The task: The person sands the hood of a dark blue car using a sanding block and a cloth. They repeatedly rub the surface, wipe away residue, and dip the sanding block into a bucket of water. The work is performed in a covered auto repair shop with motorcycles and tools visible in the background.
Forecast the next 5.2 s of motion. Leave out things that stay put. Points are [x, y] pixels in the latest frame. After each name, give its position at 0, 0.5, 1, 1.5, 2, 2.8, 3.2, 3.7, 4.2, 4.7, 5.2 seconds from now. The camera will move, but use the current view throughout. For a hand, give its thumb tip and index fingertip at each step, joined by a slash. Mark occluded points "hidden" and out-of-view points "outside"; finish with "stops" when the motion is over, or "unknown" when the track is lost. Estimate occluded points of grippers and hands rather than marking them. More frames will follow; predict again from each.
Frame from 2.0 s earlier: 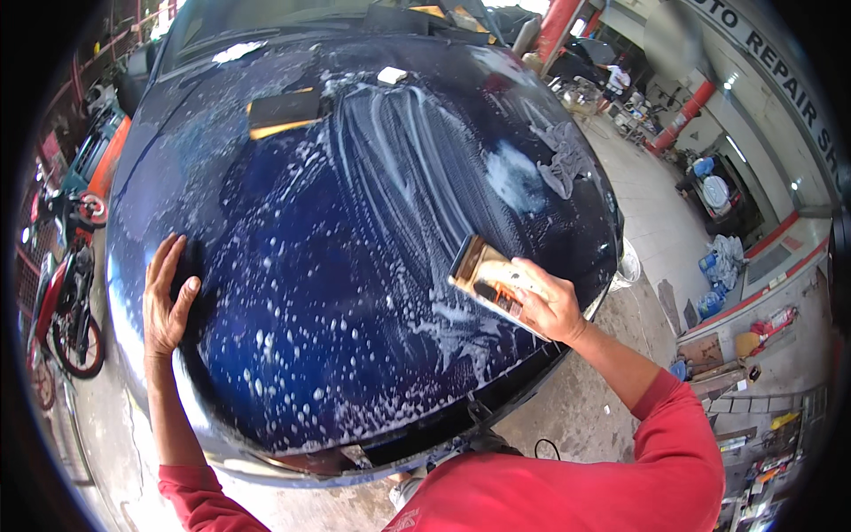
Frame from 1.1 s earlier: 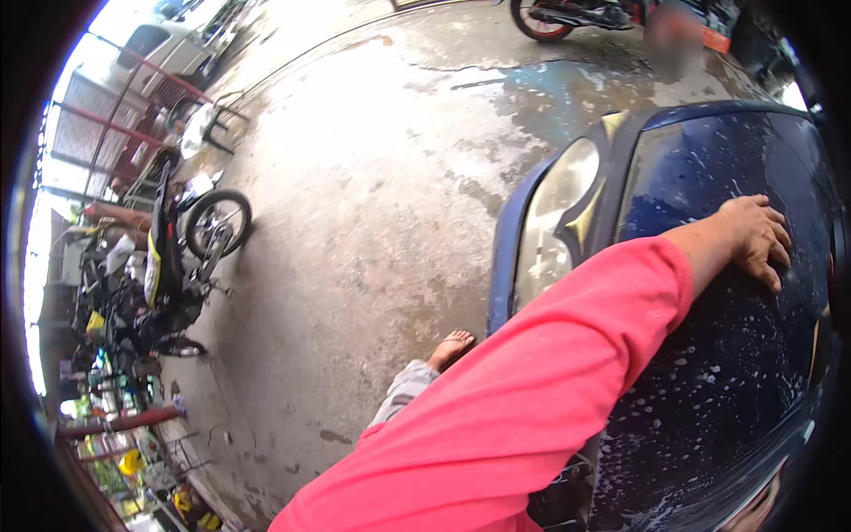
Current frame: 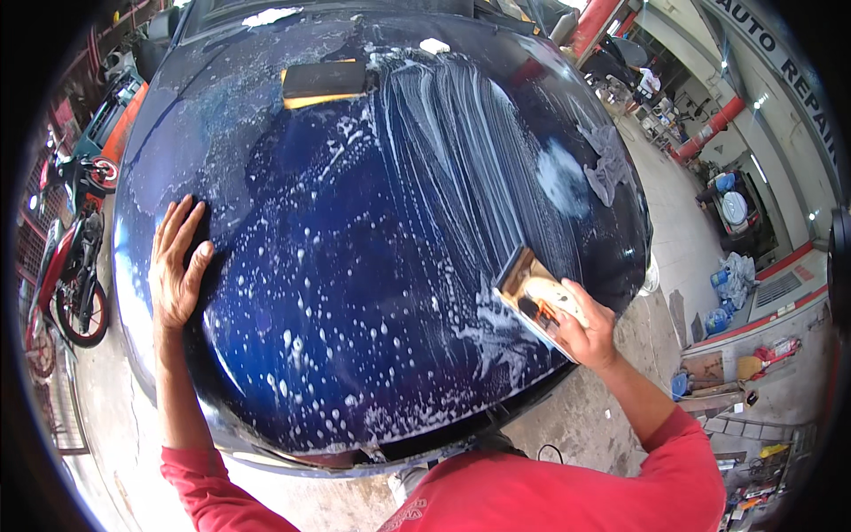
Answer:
wooden-handled sanding block: [539, 303] [512, 183] [483, 94] [502, 161] [502, 316] [485, 184] [513, 270] [476, 106] [498, 142] [521, 312] [470, 186]
right hand: [566, 291]/[558, 259] [525, 169]/[511, 156] [488, 78]/[483, 73] [502, 151]/[489, 136] [525, 314]/[516, 275] [488, 177]/[473, 155] [534, 251]/[523, 230] [482, 89]/[477, 81] [513, 131]/[502, 120] [542, 302]/[535, 275] [485, 161]/[474, 146]

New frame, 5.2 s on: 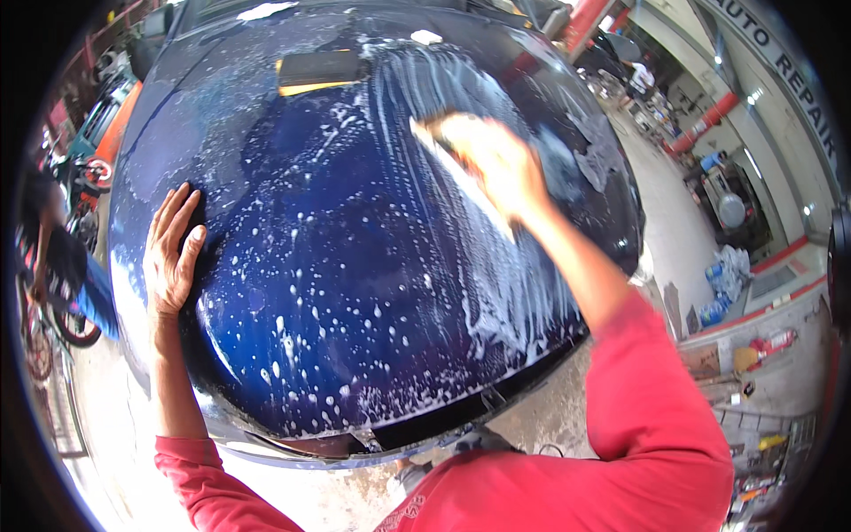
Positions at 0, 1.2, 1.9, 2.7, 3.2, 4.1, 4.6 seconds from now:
wooden-handled sanding block: [463, 170] [596, 267] [630, 242] [624, 235] [635, 234] [636, 315] [634, 343]
gray cloth: [596, 149] [596, 149] [536, 127] [312, 307] [545, 218] [245, 278] [352, 189]
left hand: [201, 228]/[192, 195] [331, 232]/[296, 197] [593, 144]/[583, 132] [405, 242]/[340, 227] [615, 233]/[610, 210] [293, 266]/[244, 242] [450, 129]/[396, 108]
right hand: [477, 145]/[466, 131] [608, 271]/[613, 247] [632, 232]/[634, 216] [630, 231]/[628, 216] [647, 233]/[643, 225] [619, 427]/[614, 434] [642, 331]/[639, 336]

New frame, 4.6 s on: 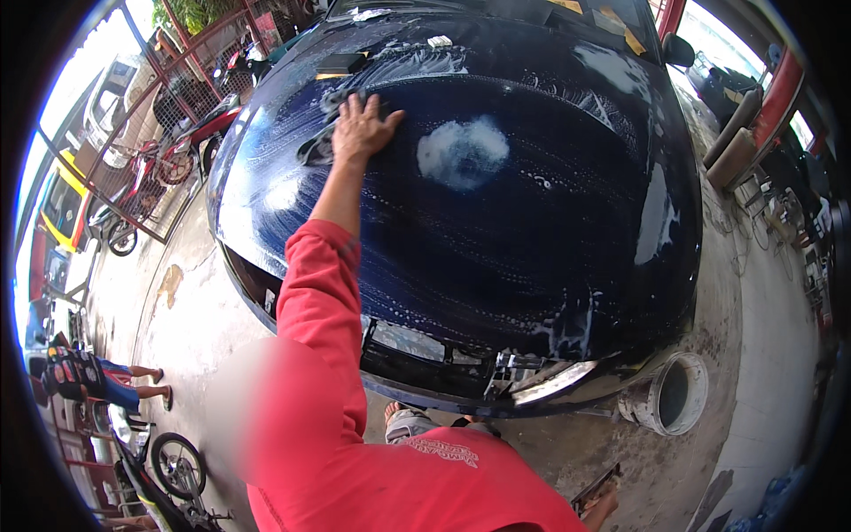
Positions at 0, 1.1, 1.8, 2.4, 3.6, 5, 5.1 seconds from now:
wooden-handled sanding block: [596, 489] hidden outside [542, 529] outside [743, 424] [743, 409]
gray cloth: [332, 141] [404, 150] [254, 211] [532, 265] [347, 204] [642, 234] [642, 234]
left hand: [403, 113]/[372, 94] [434, 155]/[422, 130] [285, 203]/[276, 182] [586, 314]/[588, 275] [370, 189]/[353, 166] [734, 293]/[742, 270] [750, 363]/[761, 343]
right hand: [616, 484]/[607, 487] [562, 505]/[550, 511] outside [552, 529]/[550, 531] outside [747, 429]/[748, 417] [750, 413]/[750, 401]

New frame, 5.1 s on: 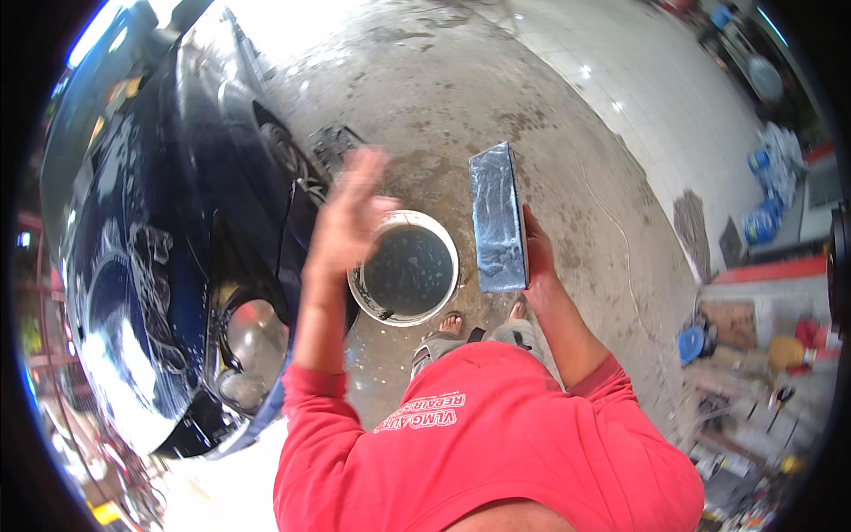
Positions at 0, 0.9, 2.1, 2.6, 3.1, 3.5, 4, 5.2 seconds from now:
wooden-handled sanding block: [497, 219] [403, 127] [408, 285] [441, 270] [323, 325] [107, 283] [159, 292] [445, 257]
gray cloth: [156, 293] [156, 293] [156, 293] [156, 293] [156, 293] [156, 293] [174, 313] [430, 237]
left hand: [375, 199]/[367, 156] [444, 143]/[410, 147] [413, 265]/[412, 284] [432, 286]/[435, 291] [326, 349]/[323, 342] [106, 287]/[101, 311] [168, 215]/[155, 275] [424, 235]/[423, 253]
right hand: [526, 207]/[497, 200] [430, 104]/[408, 138] [296, 38]/[281, 43] [128, 179]/[114, 182] [150, 184]/[135, 183] [151, 188]/[136, 186] [150, 186]/[138, 188] [142, 240]/[118, 227]

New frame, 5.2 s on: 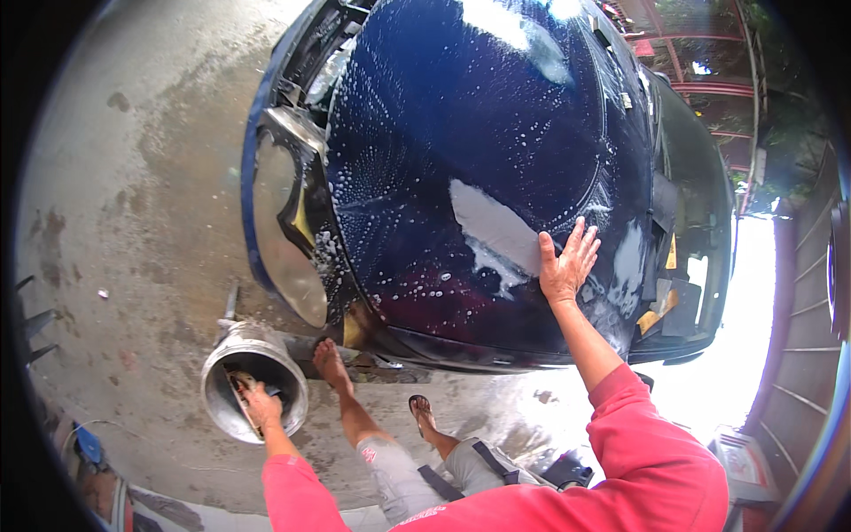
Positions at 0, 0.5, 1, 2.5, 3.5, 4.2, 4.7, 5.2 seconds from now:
wooden-handled sanding block: [245, 399] [237, 408] [471, 392] [553, 174] [608, 153] [594, 80] stops
gray cloth: [270, 391] [265, 402] [477, 373] [597, 228] [618, 265] stops
left hand: [273, 398]/[260, 383] [268, 407]/[252, 399] [497, 386]/[451, 366] [519, 156]/[526, 119] [582, 138]/[580, 120] [577, 64]/[569, 52] [619, 154]/[623, 145] [590, 202]/[600, 185]
right hand: [537, 235]/[584, 219] [531, 235]/[579, 219] [568, 248]/[540, 215] [591, 247]/[599, 232] [624, 210]/[637, 216] stops

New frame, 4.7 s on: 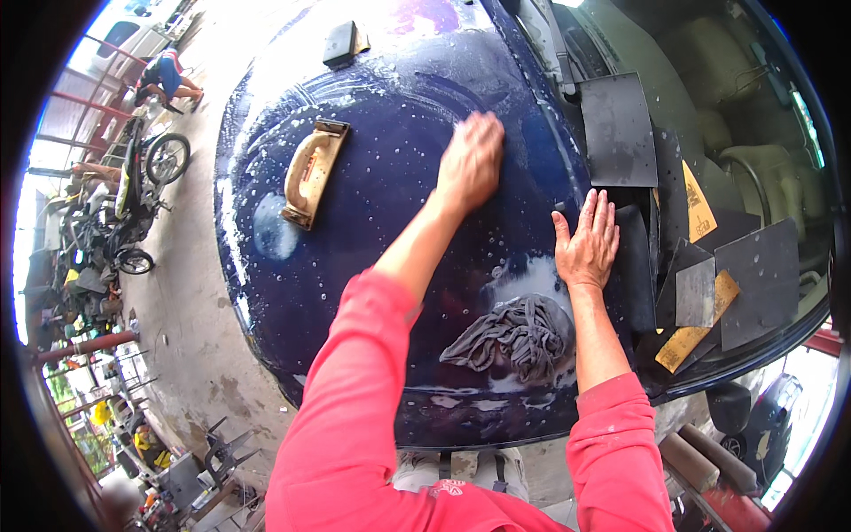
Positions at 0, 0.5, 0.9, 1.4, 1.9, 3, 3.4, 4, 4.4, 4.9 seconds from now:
wooden-handled sanding block: [314, 173] [314, 173] [316, 166] [371, 323] [346, 160] [393, 87] [436, 109] [430, 92] [416, 261] [392, 205]
left hand: [484, 144]/[484, 122] [431, 288]/[432, 258] [312, 158]/[302, 142] [360, 308]/[353, 287] [342, 167]/[342, 138] [396, 72]/[390, 68] [441, 104]/[438, 89] [432, 89]/[426, 79] [413, 250]/[408, 225] [385, 208]/[383, 180]

